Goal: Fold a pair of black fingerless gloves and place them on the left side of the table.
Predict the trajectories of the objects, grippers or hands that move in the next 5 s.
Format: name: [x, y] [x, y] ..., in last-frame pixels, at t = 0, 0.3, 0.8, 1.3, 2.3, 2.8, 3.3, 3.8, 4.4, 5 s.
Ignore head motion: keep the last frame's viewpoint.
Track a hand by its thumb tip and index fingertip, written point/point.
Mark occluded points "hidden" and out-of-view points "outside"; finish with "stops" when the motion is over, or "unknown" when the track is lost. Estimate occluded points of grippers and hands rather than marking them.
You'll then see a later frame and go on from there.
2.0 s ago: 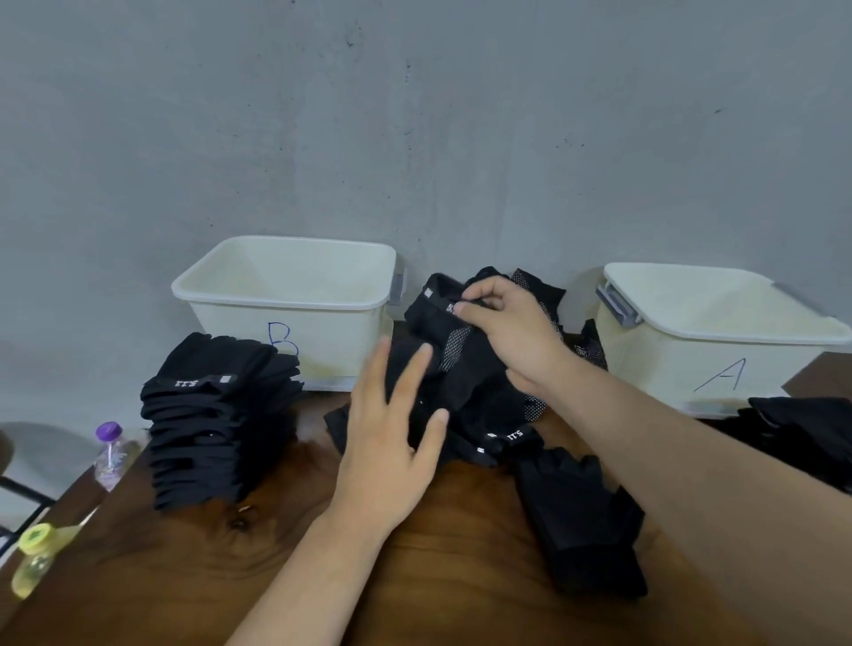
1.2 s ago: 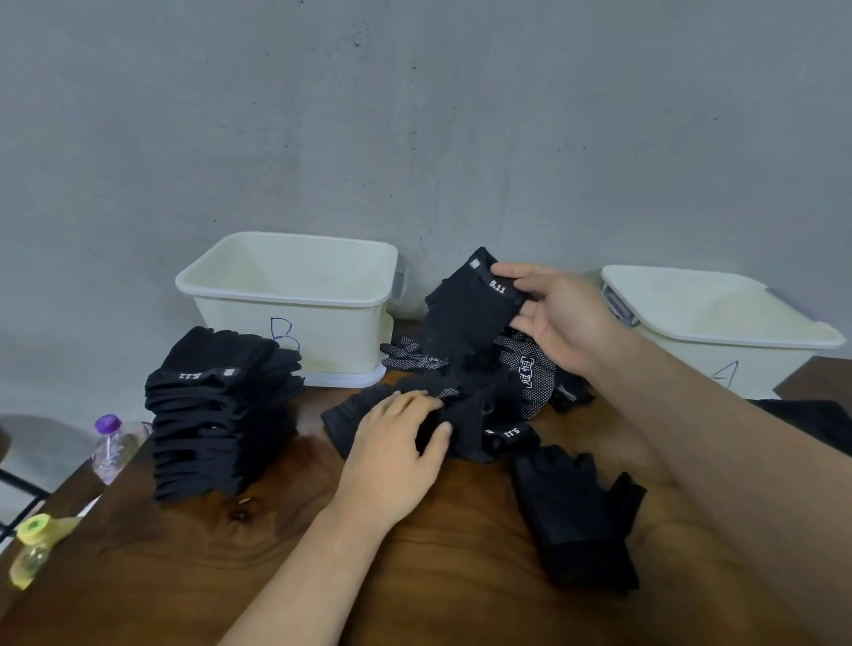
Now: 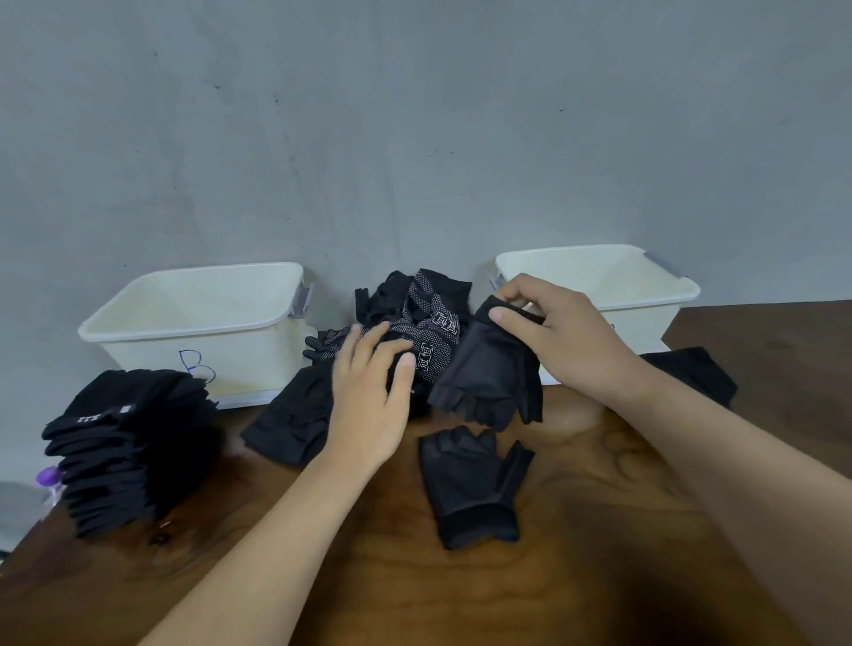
black fingerless glove with 5.11 logo: [490, 366] [491, 382] [489, 385] [484, 382] [465, 436] [470, 467] [476, 433] [476, 435] stops
left hand: [404, 355]/[409, 343] [468, 322]/[479, 343] [468, 331]/[460, 365] [467, 356]/[476, 366] [443, 473]/[429, 448] [433, 488]/[448, 463] [443, 460]/[451, 439] [445, 461]/[452, 446] [449, 464]/[443, 414] [454, 462]/[449, 408]
right hand: [495, 314]/[495, 313] [478, 335]/[493, 316] [508, 393]/[491, 360] [502, 368]/[493, 349] [483, 423]/[481, 407] [510, 484]/[493, 436] [527, 436]/[517, 424] [547, 429]/[526, 434] [501, 486]/[481, 452] [497, 475]/[483, 457]

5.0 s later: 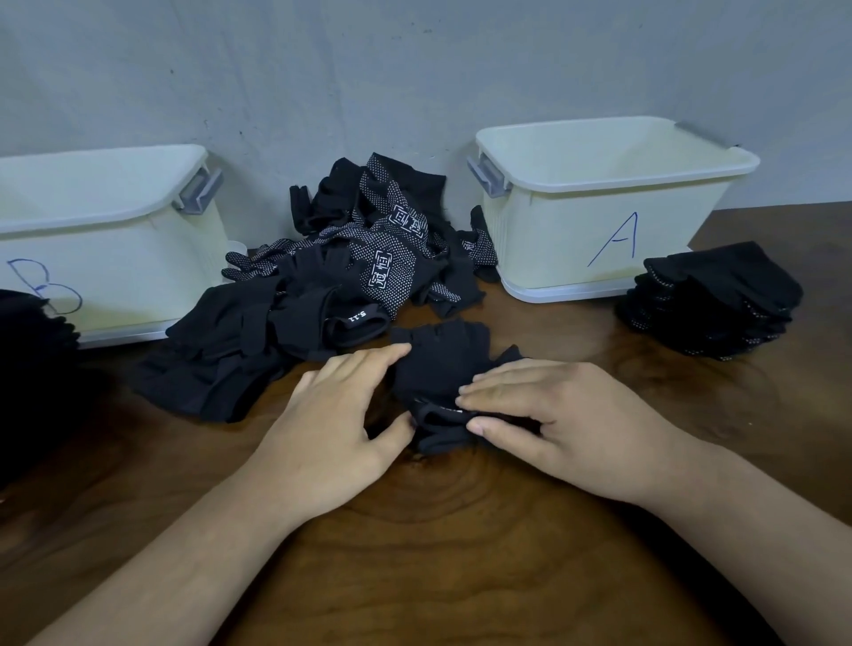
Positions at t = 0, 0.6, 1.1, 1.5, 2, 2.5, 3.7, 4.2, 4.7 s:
black fingerless glove with 5.11 logo: [443, 373] [448, 373] [450, 386] [461, 382] [462, 378] [463, 377] [460, 372] [459, 380] [454, 379]
black fingerless glove: [443, 440] [443, 440] [443, 440] [443, 440] [443, 440] [443, 440] [443, 440] [443, 440] [483, 450]
left hand: [416, 404]/[408, 332] [422, 405]/[417, 321] [431, 390]/[447, 356] [434, 403]/[454, 359] [432, 401]/[450, 355] [431, 400]/[449, 353] [450, 407]/[480, 373] [436, 409]/[461, 367] [425, 351]/[402, 395]
right hand: [474, 419]/[457, 396] [467, 419]/[456, 415] [471, 390]/[446, 354] [490, 364]/[473, 322] [518, 374]/[481, 360] [540, 352]/[531, 350] [521, 346]/[500, 341] [490, 396]/[470, 347] [486, 403]/[476, 343]

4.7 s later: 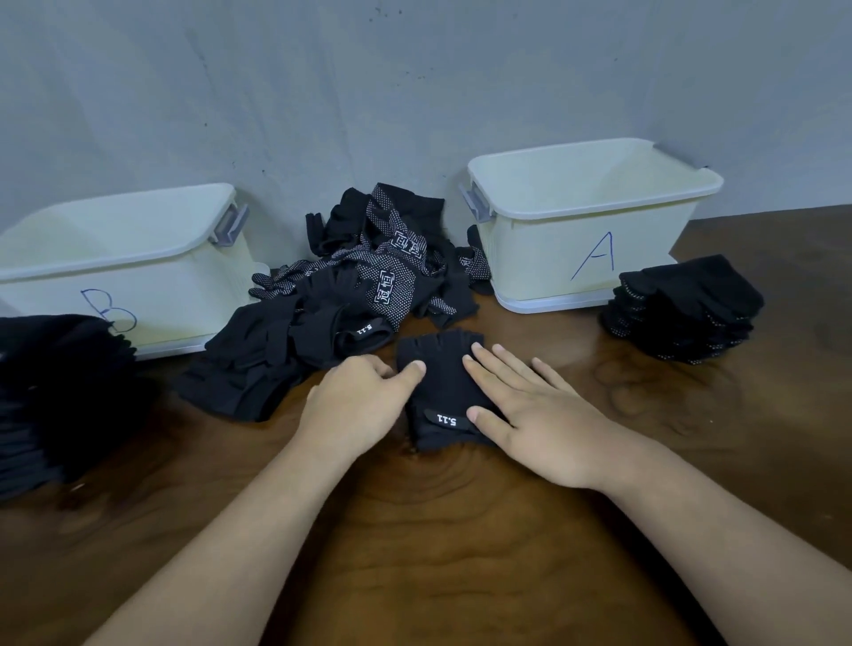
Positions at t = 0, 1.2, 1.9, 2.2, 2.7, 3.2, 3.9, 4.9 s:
black fingerless glove with 5.11 logo: [443, 384] [412, 367] [78, 442] [83, 439] [185, 398] [185, 379] [188, 392] [188, 392]
black fingerless glove: [446, 438] [431, 444] outside outside [133, 444] [196, 389] hidden [158, 449]
black fingerless glove: hidden hidden hidden hidden hidden hidden [312, 361] [384, 391]
loose pile of black gloves: [355, 289] [355, 289] [355, 289] [362, 276] [394, 260] [387, 260] [358, 263] [363, 276]
left hand: [420, 359]/[401, 397] [400, 417]/[391, 316] [96, 497]/[45, 393] [89, 497]/[43, 396] [177, 440]/[177, 354] [244, 394]/[247, 356] [253, 397]/[246, 360] [375, 397]/[388, 366]
right hand: [472, 404]/[466, 352] [448, 365]/[459, 307] [219, 353]/[188, 337] [233, 373]/[222, 356] [335, 328]/[321, 315] [336, 331]/[319, 314] [350, 342]/[331, 325] [413, 436]/[399, 421]

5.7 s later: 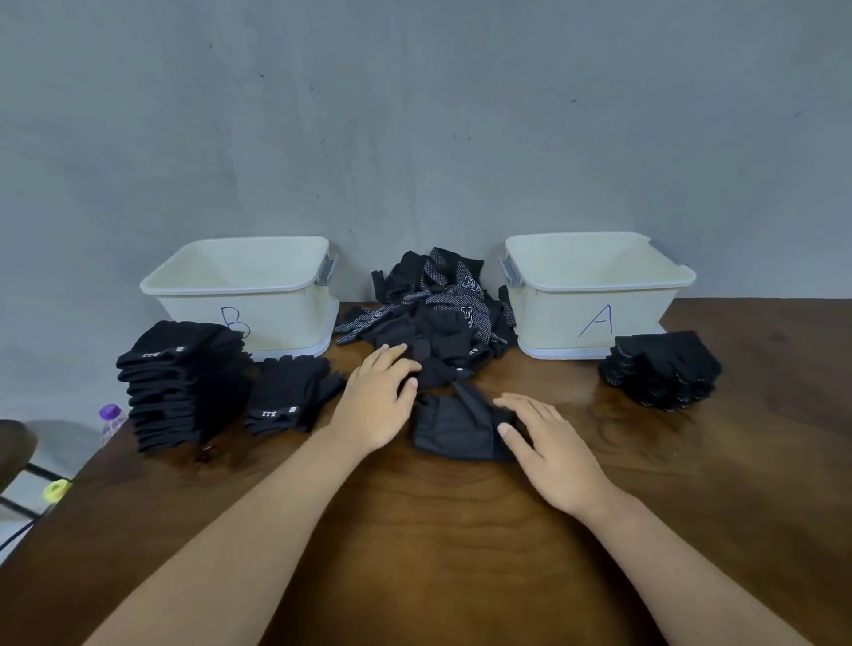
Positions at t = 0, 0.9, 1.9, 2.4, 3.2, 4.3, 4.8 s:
black fingerless glove: [463, 426] [460, 453] [463, 466] [457, 473] [434, 467] [428, 483] [428, 483]
left hand: [412, 377]/[418, 366] [466, 454]/[458, 426] [469, 486]/[495, 458] [452, 451]/[472, 439] [459, 469]/[466, 427] [412, 392]/[414, 368] [405, 382]/[401, 353]
right hand: [503, 427]/[495, 406] [506, 506]/[505, 506] [508, 461]/[504, 468] [511, 464]/[499, 453] [511, 466]/[500, 454] [481, 351]/[480, 349] [443, 314]/[438, 306]

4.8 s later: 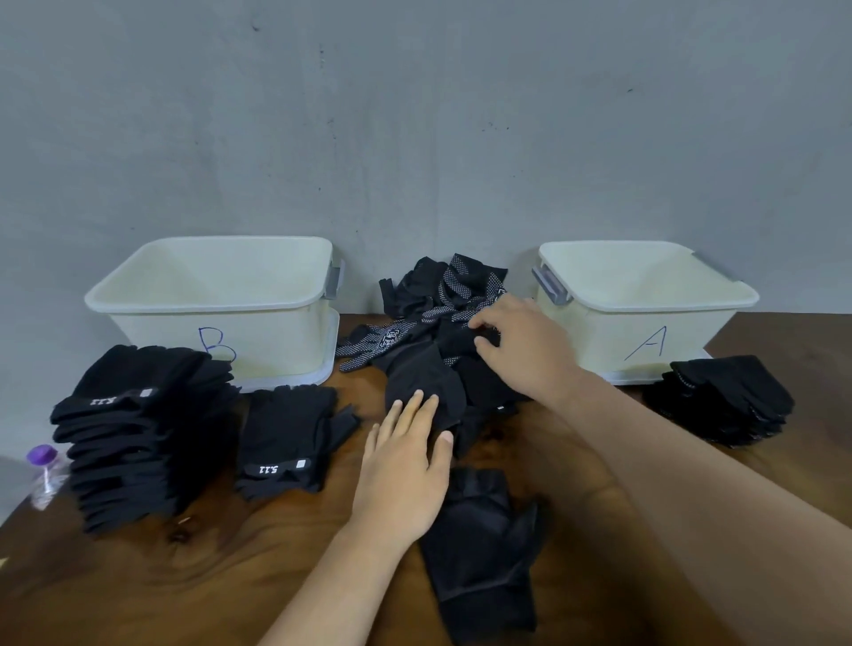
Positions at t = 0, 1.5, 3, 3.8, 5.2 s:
black fingerless glove with 5.11 logo: [466, 346] [447, 265] [488, 428] [495, 438] [560, 433]
left hand: [443, 424]/[431, 385] [436, 420]/[418, 377] [469, 374]/[480, 359] [509, 486]/[479, 438] [491, 507]/[495, 487]
right hand: [479, 336]/[471, 326] [471, 234]/[457, 225] [529, 411]/[532, 395] [514, 370]/[501, 365] [575, 405]/[559, 400]

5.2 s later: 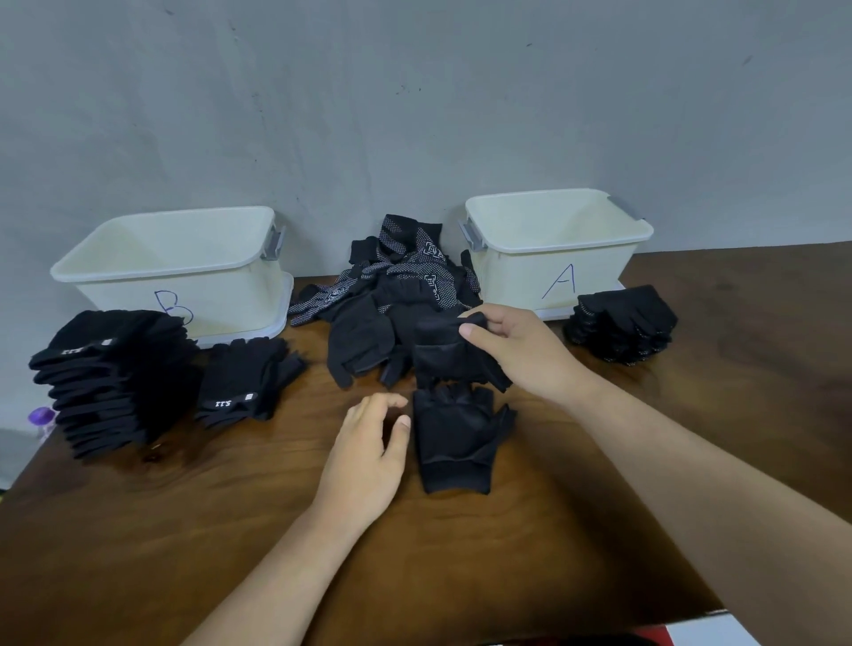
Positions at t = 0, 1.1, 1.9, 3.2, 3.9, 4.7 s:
black fingerless glove with 5.11 logo: [453, 352] [459, 424] [458, 422] [468, 425] [462, 431] [464, 432]
left hand: [402, 416]/[407, 402] [457, 468]/[451, 441] [427, 457]/[421, 383] [455, 444]/[451, 405] [467, 463]/[449, 400] [442, 423]/[426, 432]
right hand: [466, 329]/[453, 326] [526, 426]/[512, 422] [481, 454]/[468, 437] [489, 435]/[485, 447] [485, 447]/[471, 396] [483, 448]/[472, 392]

